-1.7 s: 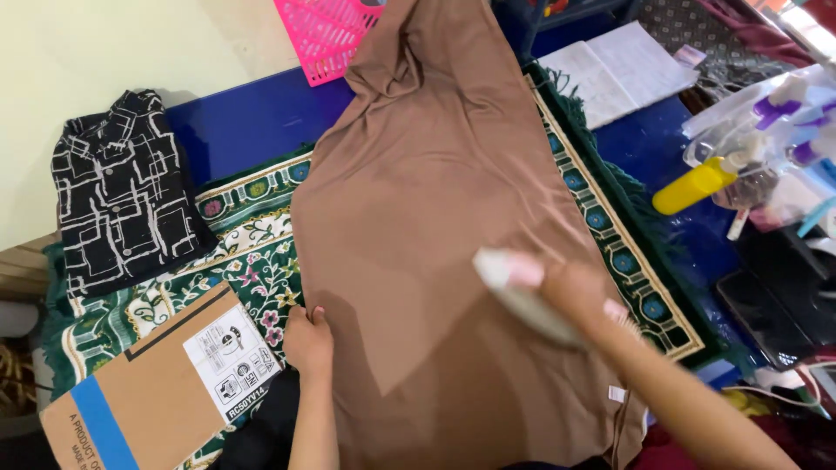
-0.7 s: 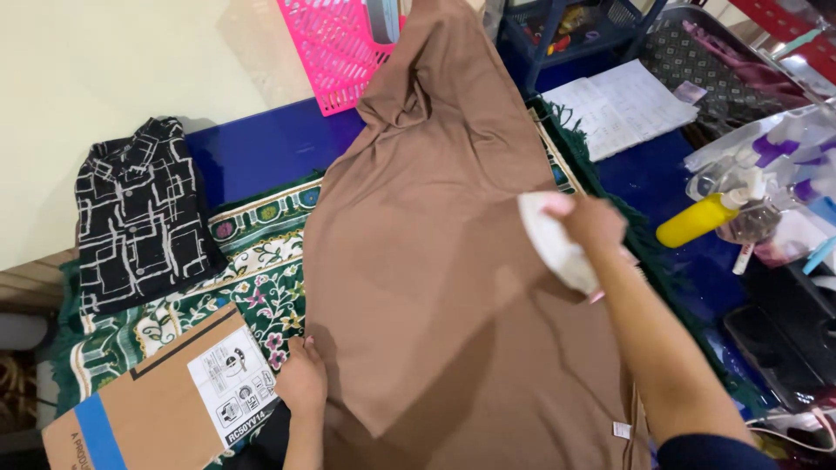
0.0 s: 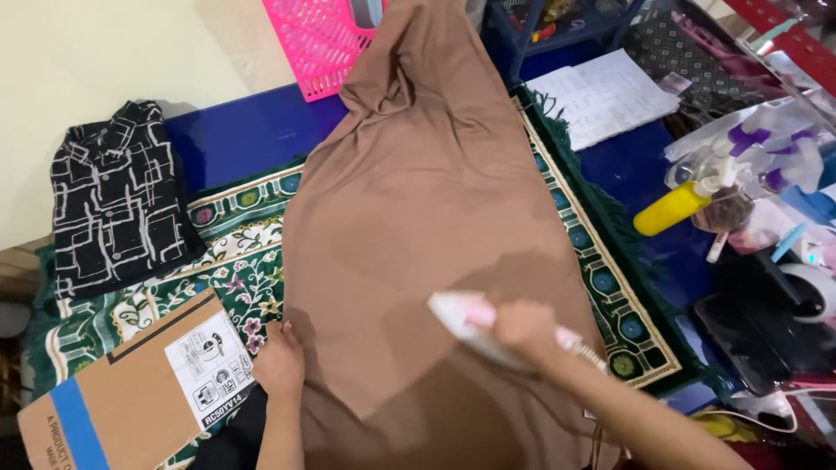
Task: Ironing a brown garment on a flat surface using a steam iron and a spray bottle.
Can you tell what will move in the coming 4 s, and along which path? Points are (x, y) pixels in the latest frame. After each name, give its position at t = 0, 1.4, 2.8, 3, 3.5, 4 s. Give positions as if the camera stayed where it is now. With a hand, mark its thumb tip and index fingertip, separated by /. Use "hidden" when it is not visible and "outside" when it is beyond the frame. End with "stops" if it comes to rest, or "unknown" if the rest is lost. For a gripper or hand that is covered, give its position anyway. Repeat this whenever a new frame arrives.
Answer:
white and pink steam iron: (494, 329) (621, 257) (522, 297) (567, 248) (465, 405) (467, 266)
brown garment: (438, 268) (448, 307) (449, 305) (449, 303) (442, 300) (433, 310)
left hand: (288, 324)/(280, 331) outside (286, 332)/(283, 339) stops
right hand: (472, 321)/(495, 302) (683, 404)/(702, 392) (507, 286)/(536, 275) (541, 221)/(568, 215) (436, 444)/(446, 407) (439, 245)/(463, 232)

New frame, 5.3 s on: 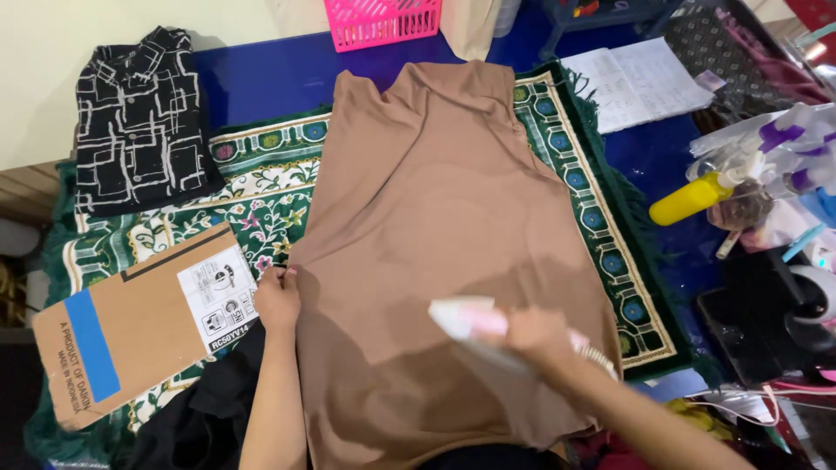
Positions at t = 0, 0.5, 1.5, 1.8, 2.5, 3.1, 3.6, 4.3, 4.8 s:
white and pink steam iron: (499, 332) (539, 269) (474, 296) (418, 302) (416, 344) (383, 238) (371, 230) (443, 298) (434, 267)
brown garment: (444, 268) (447, 273) (448, 258) (443, 245) (446, 232) (448, 232) (450, 238) (453, 245) (445, 250)
left hand: (293, 268)/(286, 274) (292, 268)/(285, 274) (292, 267)/(284, 273) (290, 268)/(284, 272) (309, 221)/(307, 204) (292, 223)/(285, 211) (279, 224)/(282, 215) (299, 243)/(296, 222) (290, 245)/(291, 234)
right hand: (479, 338)/(508, 321) (527, 248)/(557, 251) (461, 298)/(467, 279) (396, 327)/(400, 295) (403, 379)/(412, 348) (355, 239)/(375, 218) (336, 227)/(357, 207) (418, 308)/(428, 273) (403, 264)/(428, 246)

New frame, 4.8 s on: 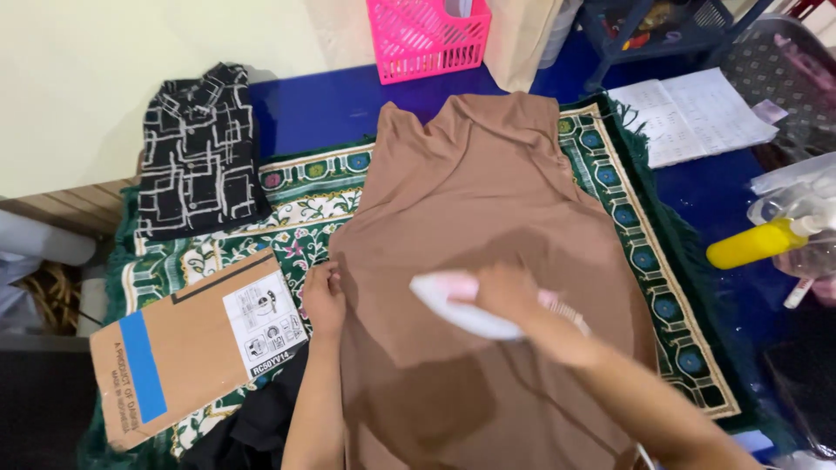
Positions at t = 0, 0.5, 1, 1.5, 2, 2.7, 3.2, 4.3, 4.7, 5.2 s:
white and pink steam iron: (478, 303) (471, 278) (607, 286) (532, 271) (672, 252) (673, 251) (661, 251) (501, 287) (498, 281) (449, 324)
brown garment: (490, 285) (492, 284) (492, 287) (495, 280) (500, 286) (498, 290) (494, 302) (479, 255) (487, 269) (495, 291)
left hand: (333, 275)/(336, 264) (332, 274)/(334, 267) (333, 274)/(336, 266) (335, 271)/(335, 263) (346, 274)/(326, 259) (346, 341)/(334, 344) (340, 284)/(316, 271) (334, 181)/(335, 155) (363, 295)/(332, 255) (351, 348)/(330, 321)
right hand: (449, 302)/(473, 281) (443, 252)/(474, 245) (599, 250)/(626, 254) (520, 242)/(544, 251) (651, 251)/(675, 242) (676, 374)/(677, 379) (666, 228)/(703, 208) (476, 281)/(498, 266) (473, 274)/(495, 261) (426, 331)/(436, 298)

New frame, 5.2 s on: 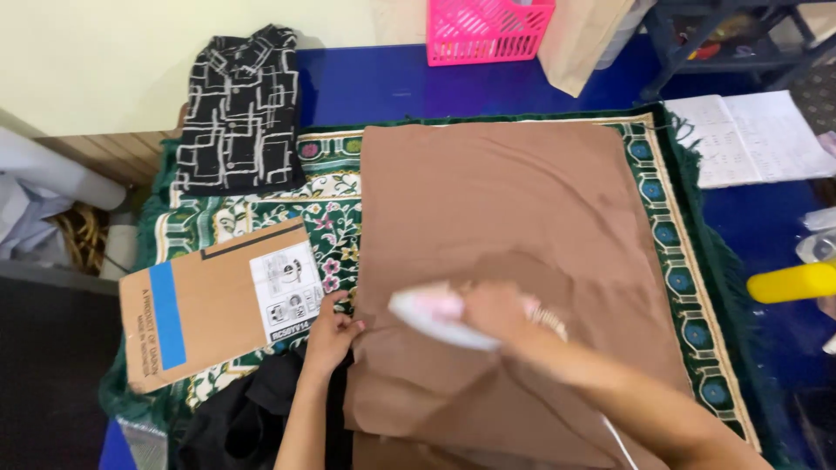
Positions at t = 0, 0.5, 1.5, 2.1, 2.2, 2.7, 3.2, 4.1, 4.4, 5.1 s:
white and pink steam iron: (460, 316) (451, 315) (522, 312) (518, 313) (477, 320) (659, 252) (714, 305) (714, 305) (693, 296) (467, 307)
brown garment: (512, 290) (499, 275) (512, 282) (511, 294) (513, 290) (516, 287) (497, 296) (525, 329) (514, 323) (501, 291)
left hand: (360, 325)/(343, 296) (353, 321)/(336, 293) (377, 277)/(350, 272) (367, 270)/(355, 272) (364, 270)/(353, 272) (368, 269)/(358, 274) (368, 271)/(354, 279) (351, 357)/(338, 357) (351, 282)/(332, 266) (354, 224)/(367, 203)
right hand: (438, 319)/(451, 289) (434, 332)/(436, 292) (510, 306)/(537, 298) (498, 300)/(531, 302) (450, 314)/(482, 306) (654, 213)/(684, 228) (613, 310)/(634, 293) (713, 411)/(725, 404) (687, 266)/(716, 272) (451, 336)/(462, 302)

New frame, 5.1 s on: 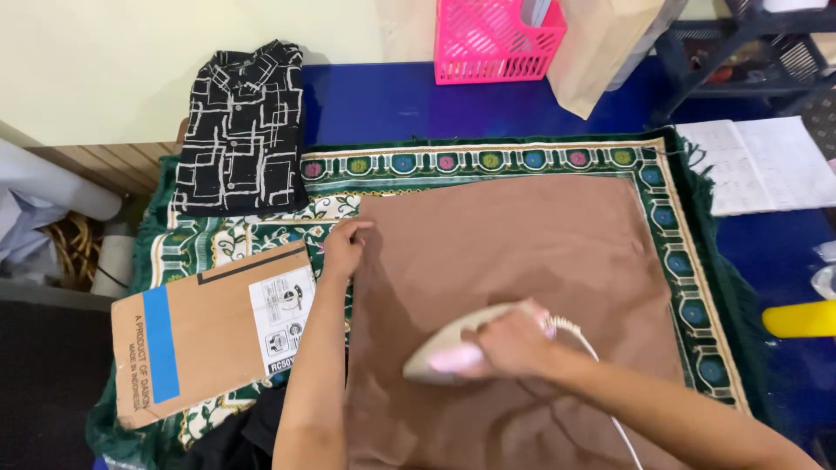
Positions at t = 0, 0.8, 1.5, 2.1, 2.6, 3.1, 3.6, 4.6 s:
white and pink steam iron: (477, 345) (427, 296) (436, 330) (466, 293) (547, 216) (562, 250) (574, 293) (682, 350)
brown garment: (512, 326) (513, 304) stops
left hand: (358, 246)/(372, 225) (330, 220)/(329, 212) (320, 218)/(325, 211) (366, 217)/(367, 202) (376, 221)/(371, 197) stops
right hand: (460, 377)/(471, 337) (404, 321)/(418, 291) (406, 351)/(426, 326) (439, 291)/(466, 278) (527, 188)/(561, 196) (552, 233)/(578, 239) (556, 275)/(593, 288) (674, 318)/(697, 341)

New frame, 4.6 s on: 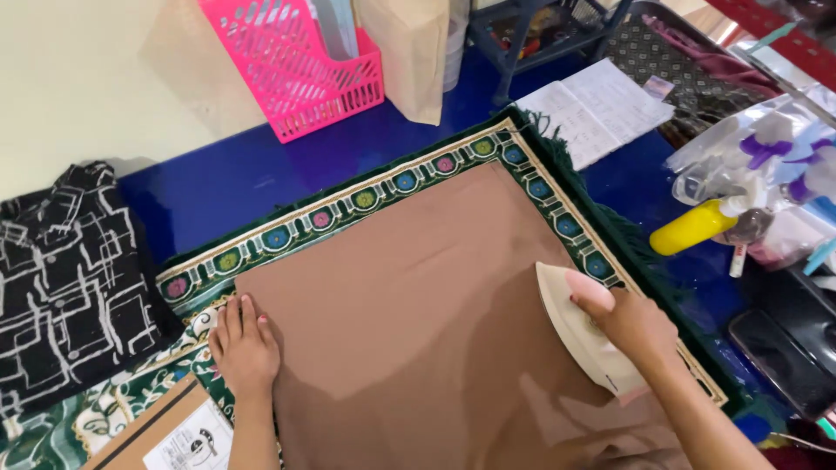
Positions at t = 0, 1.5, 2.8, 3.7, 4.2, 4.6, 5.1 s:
white and pink steam iron: (592, 326) (568, 297) (429, 269) (604, 281) (655, 235) (686, 271) (664, 276)
brown garment: (438, 339) (438, 339) (438, 339) (438, 339) (442, 370) (449, 382) (439, 415)
left hand: (263, 319)/(244, 297) (260, 321)/(242, 298) (258, 320)/(239, 297) (264, 325)/(246, 304) (289, 394)/(248, 385) (271, 421)/(268, 436) outside
right hand: (573, 298)/(602, 307) (550, 261)/(579, 288) (407, 238)/(426, 239) (591, 244)/(615, 265) (663, 257)/(674, 257) (675, 303)/(681, 297) (648, 334)/(686, 335)

